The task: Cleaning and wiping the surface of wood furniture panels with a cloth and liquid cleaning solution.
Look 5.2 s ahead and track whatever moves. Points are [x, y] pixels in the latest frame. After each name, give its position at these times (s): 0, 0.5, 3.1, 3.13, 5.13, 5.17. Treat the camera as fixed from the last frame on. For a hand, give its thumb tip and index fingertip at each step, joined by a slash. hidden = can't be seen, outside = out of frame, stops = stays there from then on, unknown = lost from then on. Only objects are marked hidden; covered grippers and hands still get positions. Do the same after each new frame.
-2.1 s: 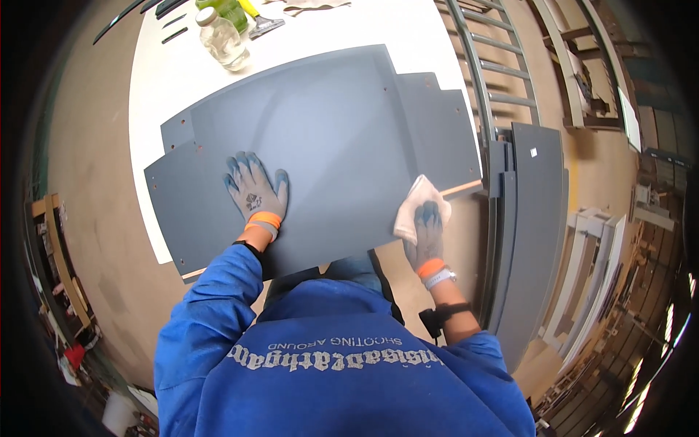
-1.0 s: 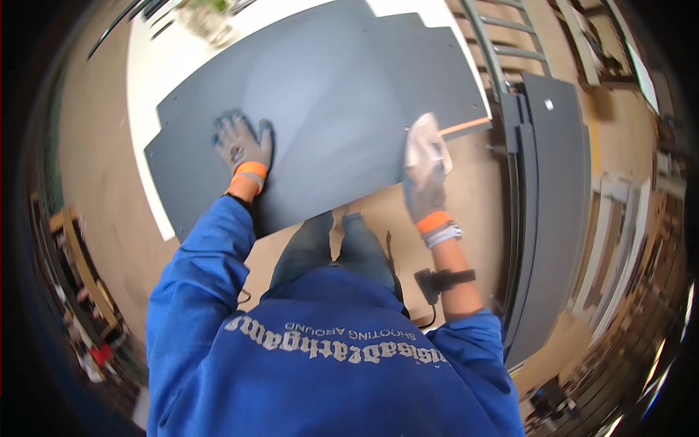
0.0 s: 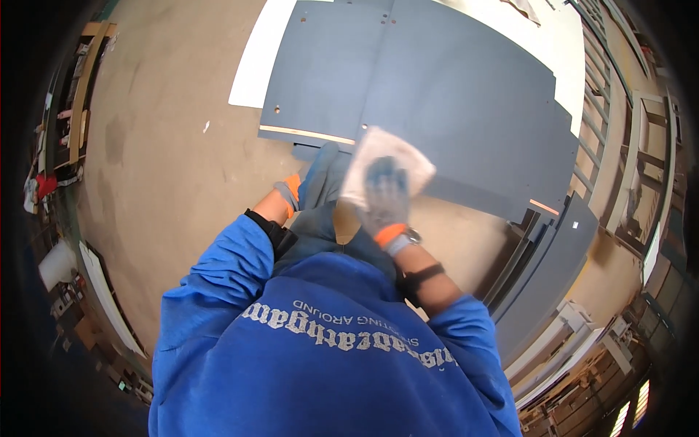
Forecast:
folded beige wiping cloth: [384, 167] [317, 147] [226, 197] [225, 191] outside outside
left hand: [335, 155]/[356, 161] [268, 141]/[290, 143] [216, 176]/[220, 174] [215, 175]/[219, 171] outside outside
right hand: [358, 204]/[374, 171] [303, 160]/[300, 159] [419, 250]/[410, 249] [421, 248]/[412, 248] [455, 118]/[430, 121] [456, 118]/[431, 121]

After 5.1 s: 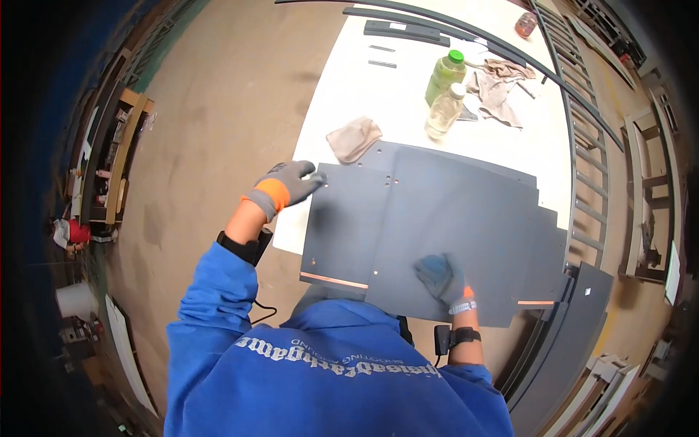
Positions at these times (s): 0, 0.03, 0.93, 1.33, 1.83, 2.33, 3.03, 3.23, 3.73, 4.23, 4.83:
left hand: [323, 171]/[305, 166] [326, 176]/[309, 174] [188, 396]/[179, 401] outside outside outside [226, 435]/[219, 426] [314, 297]/[301, 300] [331, 284]/[313, 291] [348, 236]/[338, 232] [348, 236]/[339, 232]
right hand: [451, 253]/[431, 259] [452, 253]/[432, 259] [460, 270]/[445, 259] [462, 268]/[446, 257] [461, 269]/[446, 259] [461, 268]/[447, 256] [464, 267]/[450, 256] [461, 266]/[445, 255] [462, 268]/[448, 257] stops

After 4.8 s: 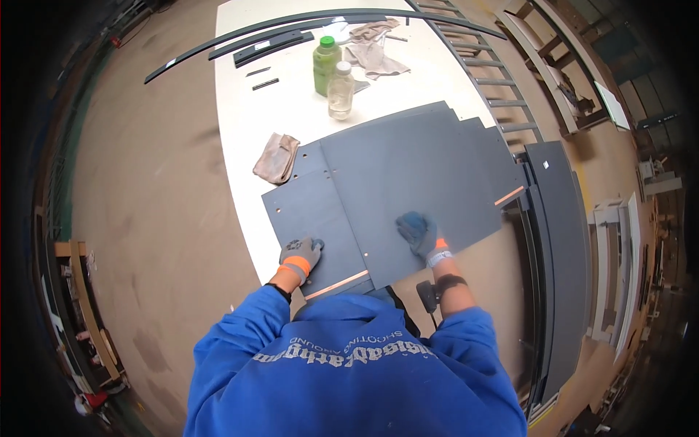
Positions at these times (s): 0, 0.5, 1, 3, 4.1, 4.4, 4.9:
flat silver knife blade: [258, 71] [258, 71] [258, 71] [225, 136] [472, 281] [481, 305] [438, 360]
dark metal rod tool: [265, 84] [265, 84] [265, 84] [203, 149] [423, 273] [376, 297] [306, 307]
left hand: [318, 244]/[309, 247] [304, 235]/[296, 243] [241, 137]/[234, 131] [210, 150]/[212, 150] [430, 285]/[433, 286] [393, 305]/[397, 303] [326, 320]/[336, 315]
right hand: [426, 212]/[410, 214] [368, 148]/[369, 140] [334, 189]/[338, 162] [337, 186]/[337, 157] [461, 280]/[442, 280] [477, 295]/[449, 292] [445, 353]/[430, 335]

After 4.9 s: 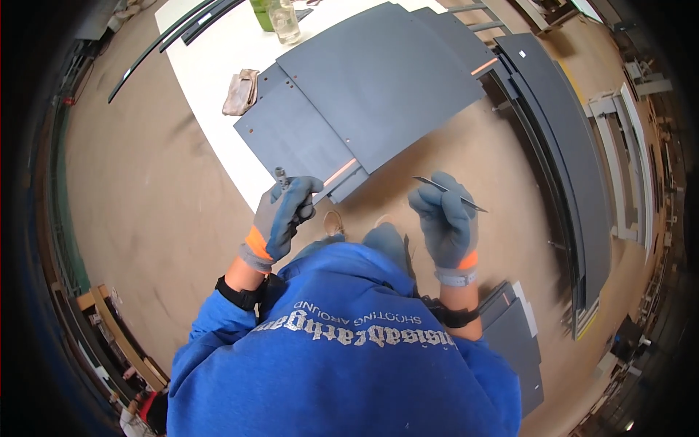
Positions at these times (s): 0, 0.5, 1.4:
flat silver knife blade: [450, 193] [473, 226] [490, 270]
dark metal rod tool: [283, 181] [311, 205] [384, 266]
left hand: [308, 191]/[322, 190] [360, 229]/[370, 208] [368, 254]/[376, 218]
right hand: [459, 193]/[434, 177] [472, 219]/[460, 197] [460, 240]/[453, 217]

